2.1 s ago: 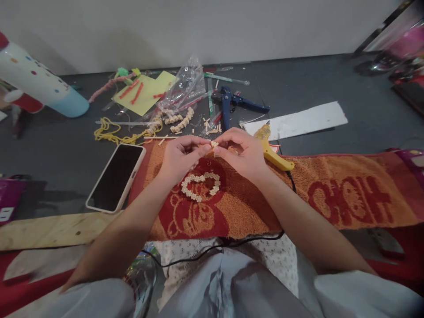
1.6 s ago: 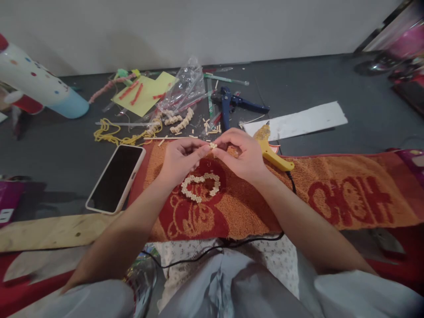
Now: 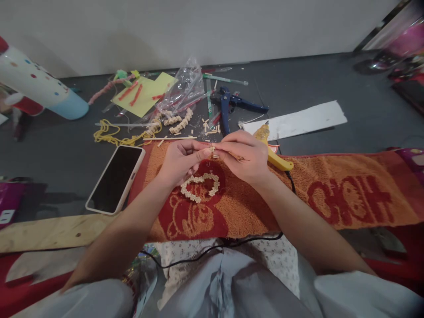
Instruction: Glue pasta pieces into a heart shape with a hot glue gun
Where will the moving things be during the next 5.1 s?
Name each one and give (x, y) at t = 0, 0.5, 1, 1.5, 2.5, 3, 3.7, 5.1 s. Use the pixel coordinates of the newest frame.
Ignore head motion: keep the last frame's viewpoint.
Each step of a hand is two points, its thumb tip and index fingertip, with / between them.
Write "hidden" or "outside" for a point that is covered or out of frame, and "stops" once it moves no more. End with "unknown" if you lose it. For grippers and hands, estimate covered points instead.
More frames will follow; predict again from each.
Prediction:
left hand: (216, 151)/(207, 152) (208, 147)/(200, 155) (212, 150)/(210, 154) (214, 156)/(208, 150) (211, 157)/(211, 156) (214, 157)/(210, 156) (212, 154)/(205, 150) (210, 145)/(202, 144)
right hand: (216, 149)/(210, 150) (214, 148)/(211, 144) (216, 149)/(213, 150) (215, 155)/(210, 145) (213, 158)/(208, 156) (211, 155)/(207, 153) (213, 152)/(203, 145) (265, 158)/(271, 150)

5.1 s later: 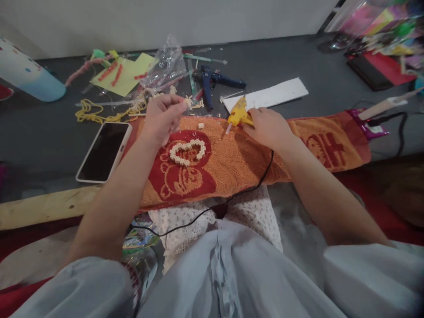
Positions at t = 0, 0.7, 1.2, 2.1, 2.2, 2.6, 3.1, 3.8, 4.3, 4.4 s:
yellow hot glue gun: (241, 116) (255, 93) (216, 82) (210, 85) (210, 86) (209, 84) (210, 82) (208, 80) stops
small glued pasta cluster: (187, 102) (167, 109) (169, 100) stops
left hand: (190, 103)/(183, 106) (174, 109)/(164, 113) (174, 99)/(162, 108) (173, 106)/(170, 109) (172, 106)/(170, 109) (173, 106)/(170, 106) stops
right hand: (243, 125)/(248, 120) (257, 96)/(246, 108) (216, 92)/(216, 108) (213, 104)/(218, 124) (213, 104)/(218, 124) (214, 103)/(213, 122) (215, 103)/(213, 121) (215, 103)/(213, 122) (216, 104)/(216, 122) (216, 104)/(217, 122)

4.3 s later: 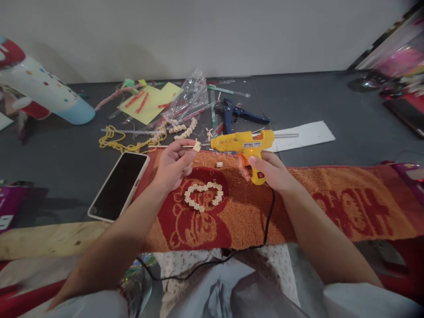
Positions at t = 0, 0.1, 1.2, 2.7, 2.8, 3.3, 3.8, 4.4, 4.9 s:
yellow hot glue gun: (248, 145) (248, 145) (264, 156) (268, 169) stops
small glued pasta cluster: (197, 146) (197, 146) (187, 143) (192, 150) (197, 153) (205, 159) stops
left hand: (198, 153)/(194, 146) (199, 153)/(194, 146) (192, 147)/(183, 148) (196, 152)/(188, 151) (199, 156)/(194, 153) (207, 162)/(203, 158) stops
right hand: (247, 159)/(242, 172) (247, 159)/(243, 172) (267, 167)/(276, 159) (209, 167)/(213, 165) (213, 165)/(213, 161) (217, 162)/(213, 155) (217, 164)/(213, 160) (214, 162)/(214, 165) (216, 160)/(214, 166)

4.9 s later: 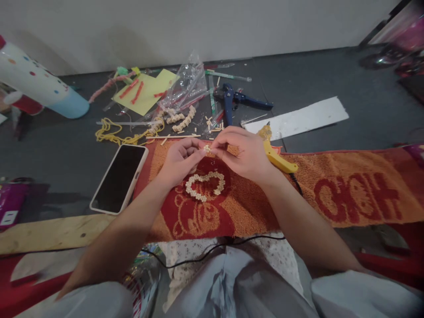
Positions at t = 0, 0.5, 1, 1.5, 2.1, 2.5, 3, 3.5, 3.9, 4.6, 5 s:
small glued pasta cluster: (207, 148) (207, 148) (207, 148) (208, 150) (207, 147) (205, 145) (206, 147) (209, 158) (210, 156) (210, 155) (204, 149)
left hand: (208, 151)/(202, 149) (207, 151)/(203, 149) (206, 155)/(203, 146) (204, 156)/(204, 146) (207, 154)/(202, 145) (204, 147)/(197, 148) (208, 149)/(197, 150) (210, 159)/(205, 159) (210, 157)/(206, 157) (212, 157)/(207, 155) (207, 152)/(201, 149)
right hand: (216, 147)/(213, 153) (216, 147)/(213, 152) (209, 149)/(212, 150) (212, 148)/(210, 153) (210, 148)/(209, 149) (213, 145)/(212, 150) (214, 146)/(211, 152) (209, 161)/(204, 157) (212, 157)/(207, 154) (211, 156)/(207, 154) (214, 155)/(207, 142)

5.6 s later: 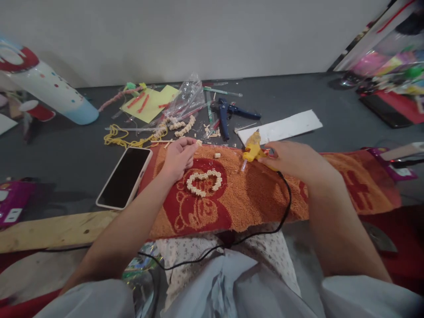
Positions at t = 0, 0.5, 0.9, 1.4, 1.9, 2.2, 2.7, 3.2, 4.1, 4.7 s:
yellow hot glue gun: (254, 150) (256, 148) (288, 136) (256, 133) (242, 136) stops
right hand: (261, 159)/(266, 153) (261, 158)/(262, 154) (291, 140)/(279, 145) (256, 141)/(248, 149) (238, 147)/(239, 162) (238, 149)/(240, 165) (238, 150)/(240, 165) (238, 151)/(241, 169) (238, 150)/(241, 166) (241, 149)/(244, 167)

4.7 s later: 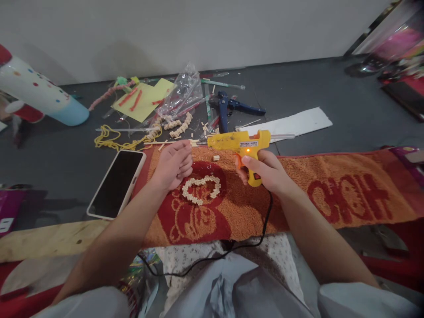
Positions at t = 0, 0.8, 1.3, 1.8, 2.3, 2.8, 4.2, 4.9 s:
yellow hot glue gun: (244, 144) (245, 145) (257, 142) (261, 149) (260, 155) stops
small glued pasta cluster: (193, 142) (195, 142) (194, 141) (180, 133) (158, 132) (165, 131) (198, 147) (198, 148)
left hand: (195, 145)/(186, 153) (198, 147)/(188, 151) (197, 146)/(187, 150) (182, 136)/(177, 143) (163, 126)/(160, 138) (169, 129)/(164, 138) (201, 150)/(196, 148) (199, 151)/(197, 148)
right hand: (241, 157)/(245, 175) (243, 158)/(245, 178) (249, 155)/(249, 167) (269, 158)/(273, 152) (198, 154)/(196, 155) (194, 155)/(189, 157) (213, 155)/(219, 148) (214, 151)/(218, 145)

